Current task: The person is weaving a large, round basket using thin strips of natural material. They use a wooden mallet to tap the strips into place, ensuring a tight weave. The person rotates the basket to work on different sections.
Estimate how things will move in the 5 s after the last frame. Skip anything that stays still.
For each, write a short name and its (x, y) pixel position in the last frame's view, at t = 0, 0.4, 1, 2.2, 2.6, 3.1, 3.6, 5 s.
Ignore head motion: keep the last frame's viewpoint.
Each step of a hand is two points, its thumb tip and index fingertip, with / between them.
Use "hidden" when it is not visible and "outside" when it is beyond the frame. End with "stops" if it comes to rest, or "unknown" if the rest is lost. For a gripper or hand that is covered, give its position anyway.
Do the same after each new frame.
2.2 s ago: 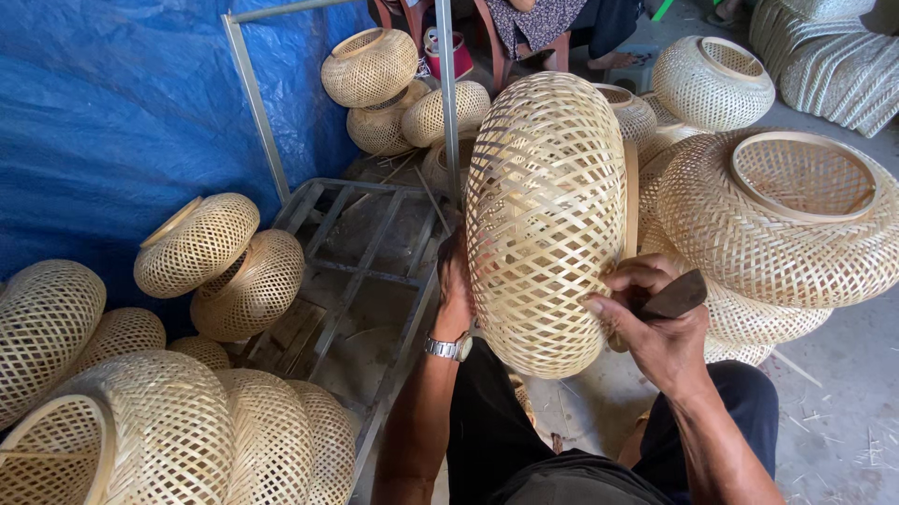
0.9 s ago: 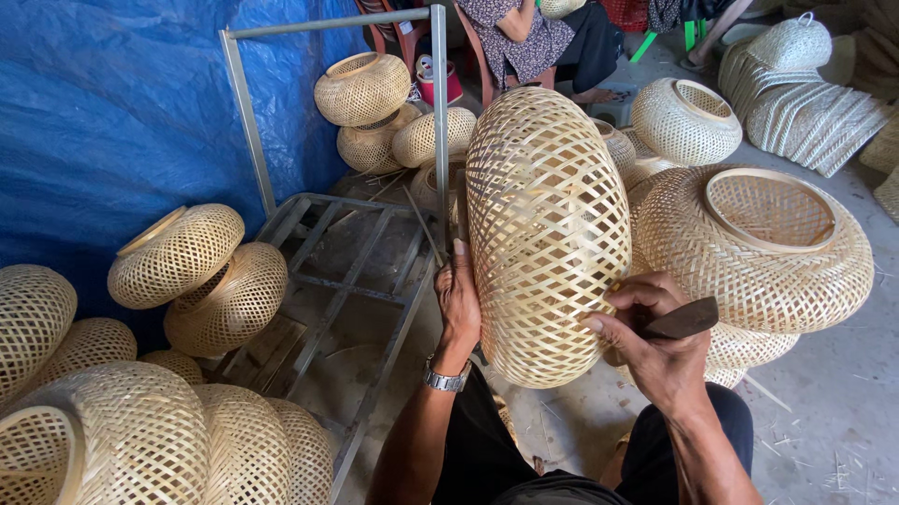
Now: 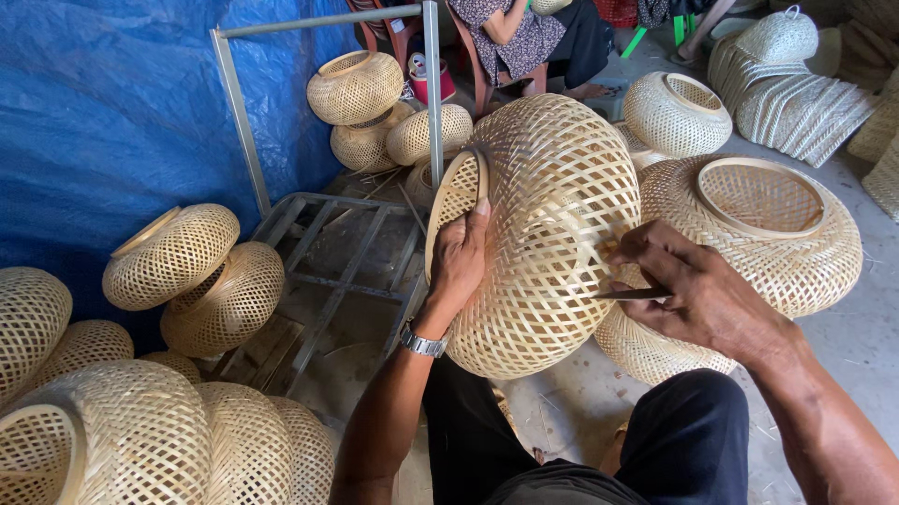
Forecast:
round woven bamboo basket: (537, 236) (540, 245) (547, 241) (506, 235) (501, 233) (500, 234) (493, 233) (496, 242)
broad knife with wooden handle: (635, 295) (633, 303) (657, 304) (625, 284) (606, 280) (619, 271) (658, 263) (598, 297)
left hand: (484, 205)/(488, 236) (493, 198)/(496, 206) (491, 209)/(497, 215) (462, 242)/(472, 243) (464, 233)/(480, 245) (475, 243)/(485, 246) (506, 286)/(482, 255) (508, 276)/(490, 240)
right hand: (627, 310)/(614, 261) (625, 306)/(617, 265) (622, 312)/(627, 269) (576, 309)/(576, 273) (561, 306)/(560, 269) (569, 296)/(572, 262) (596, 274)/(605, 246) (585, 289)/(585, 261)

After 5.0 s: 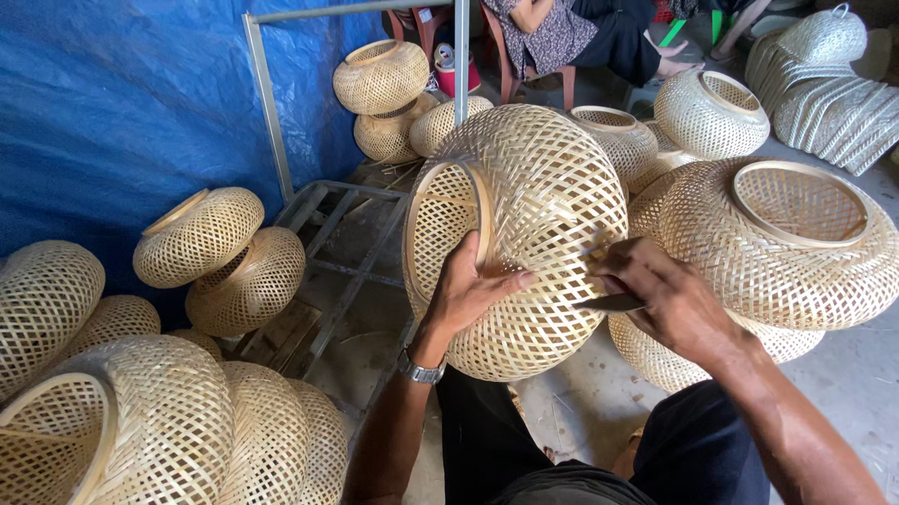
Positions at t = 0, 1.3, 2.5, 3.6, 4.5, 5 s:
round woven bamboo basket: (515, 241) (454, 254) (454, 251) (492, 256) (468, 229) (458, 220)
broad knife with wooden handle: (618, 302) (587, 286) (577, 332) (618, 299) (608, 288) (613, 284)
left hand: (526, 276)/(509, 238) (508, 293)/(495, 289) (515, 305)/(495, 301) (489, 309)/(470, 291) (523, 320)/(485, 290) (528, 311)/(487, 288)
right hand: (605, 293)/(606, 264) (549, 285)/(569, 269) (537, 350)/(532, 282) (605, 321)/(575, 274) (579, 315)/(562, 274) (569, 311)/(563, 265)

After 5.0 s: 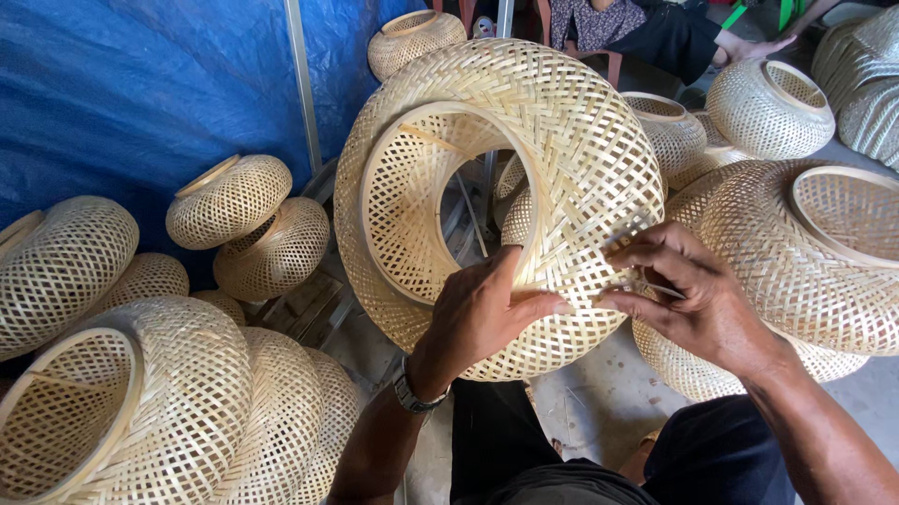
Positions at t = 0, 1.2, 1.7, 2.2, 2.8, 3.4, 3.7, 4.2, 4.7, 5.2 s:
round woven bamboo basket: (499, 208) (505, 204) (514, 208) (516, 253) (513, 261) (505, 250) (509, 250) (503, 242) (500, 228) (513, 233)
broad knife with wooden handle: (660, 289) (621, 294) (687, 284) (649, 299) (678, 319) (627, 292) (628, 298) (658, 283) (623, 305) (640, 339)
left hand: (565, 309)/(522, 281) (583, 304)/(542, 266) (578, 297)/(544, 272) (542, 287)/(530, 289) (558, 300)/(533, 265) (560, 308)/(537, 289) (552, 297)/(539, 281) (556, 301)/(539, 280) (564, 309)/(534, 294) (562, 317)/(533, 294)
right hand: (609, 313)/(607, 264) (603, 320)/(599, 271) (628, 298)/(642, 256) (598, 328)/(627, 244) (623, 321)/(649, 274) (602, 329)/(588, 273) (602, 334)/(591, 283) (612, 311)/(606, 269) (637, 303)/(593, 275) (642, 309)/(605, 283)

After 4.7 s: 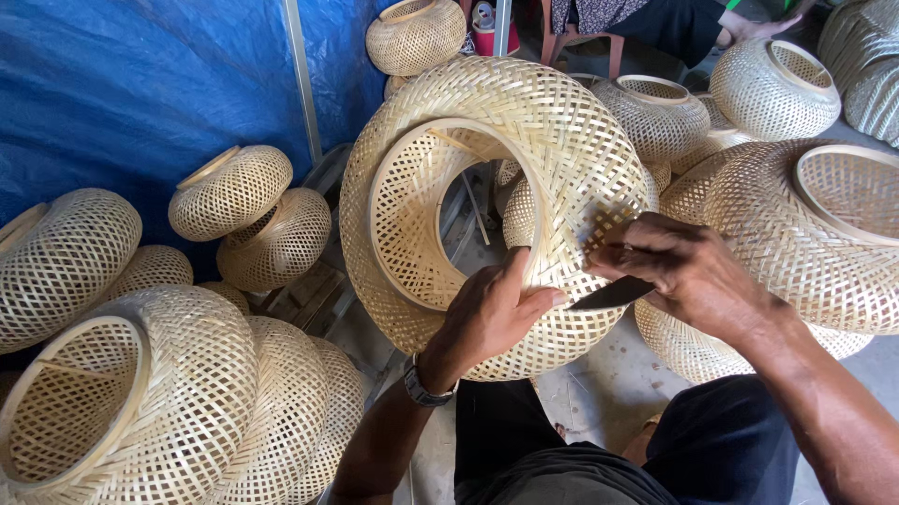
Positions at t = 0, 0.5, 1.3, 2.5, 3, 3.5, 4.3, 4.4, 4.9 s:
round woven bamboo basket: (496, 217) (509, 222) (517, 216) (514, 197) (497, 185) (498, 185) (498, 249) (501, 253) (507, 260)
broad knife with wooden handle: (621, 292) (638, 326) (649, 289) (696, 274) (641, 271) (620, 267) (630, 288) (633, 290) (637, 312)
left hand: (561, 297)/(531, 282) (559, 305)/(529, 283) (566, 291)/(534, 271) (562, 285)/(536, 271) (568, 286)/(538, 263) (569, 283)/(535, 263) (542, 303)/(531, 291) (531, 298)/(528, 299) (429, 229)/(465, 215)
right hand: (635, 290)/(590, 262) (640, 296)/(603, 271) (617, 305)/(602, 277) (627, 303)/(635, 247) (601, 302)/(594, 246) (594, 297)/(591, 245) (585, 306)/(602, 267) (586, 309)/(609, 264) (586, 335)/(640, 261)

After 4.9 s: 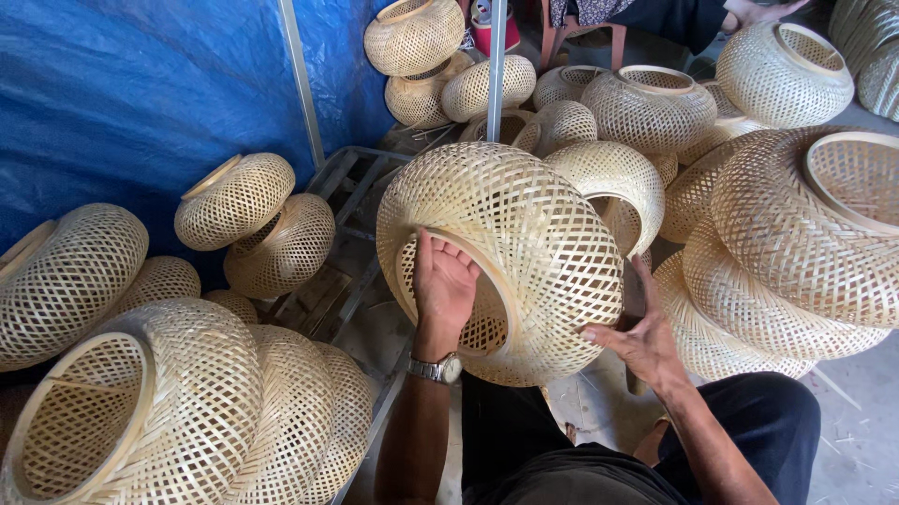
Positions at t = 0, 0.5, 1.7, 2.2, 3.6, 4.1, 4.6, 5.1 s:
round woven bamboo basket: (500, 262) (504, 235) (546, 225) (544, 223) (539, 237) (544, 223) (546, 218) (538, 215)
broad knife with wooden handle: (634, 311) (662, 318) (675, 292) (699, 283) (618, 293) (732, 254) (679, 287) (679, 260)
left hand: (420, 234)/(457, 217) (422, 193)/(445, 181) (449, 174)/(473, 163) (443, 178)/(467, 169) (475, 155)/(490, 155) (465, 161)/(486, 155) (471, 167)/(493, 160) (474, 165)/(488, 158)
right hand: (582, 336)/(636, 259) (613, 321)/(621, 279) (607, 310)/(617, 270) (625, 295)/(626, 265) (632, 314)/(597, 250) (676, 261)/(666, 244) (621, 286)/(619, 273) (634, 268)/(628, 259)

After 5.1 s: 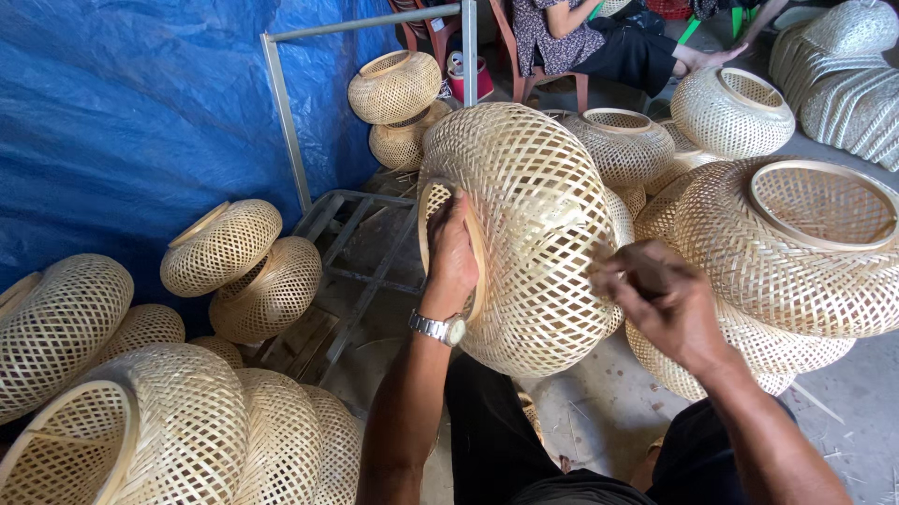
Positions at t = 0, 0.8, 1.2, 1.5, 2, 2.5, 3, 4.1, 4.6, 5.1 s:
round woven bamboo basket: (518, 238) (529, 261) (524, 258) (523, 258) (530, 257) (534, 260) (536, 255) (535, 265) (537, 262) (537, 243)
broad knife with wooden handle: (646, 274) (620, 297) (608, 303) (602, 305) (607, 317) (645, 297) (633, 283) (606, 304) (684, 256) (661, 275)
left hand: (458, 196)/(471, 189) (476, 187)/(485, 184) (479, 185)/(486, 186) (481, 184)/(486, 184) (485, 187)/(490, 184) (479, 187)/(487, 185) (474, 194)/(482, 189) (490, 198)/(495, 193) (477, 203)/(492, 197) (478, 203)/(482, 194)
right hand: (606, 283)/(601, 275) (617, 316)/(591, 270) (613, 320)/(590, 276) (609, 325)/(587, 275) (617, 331)/(596, 286) (615, 316)/(595, 285) (592, 306)/(588, 271) (614, 315)/(581, 277) (639, 273)/(631, 271) (611, 295)/(601, 288)

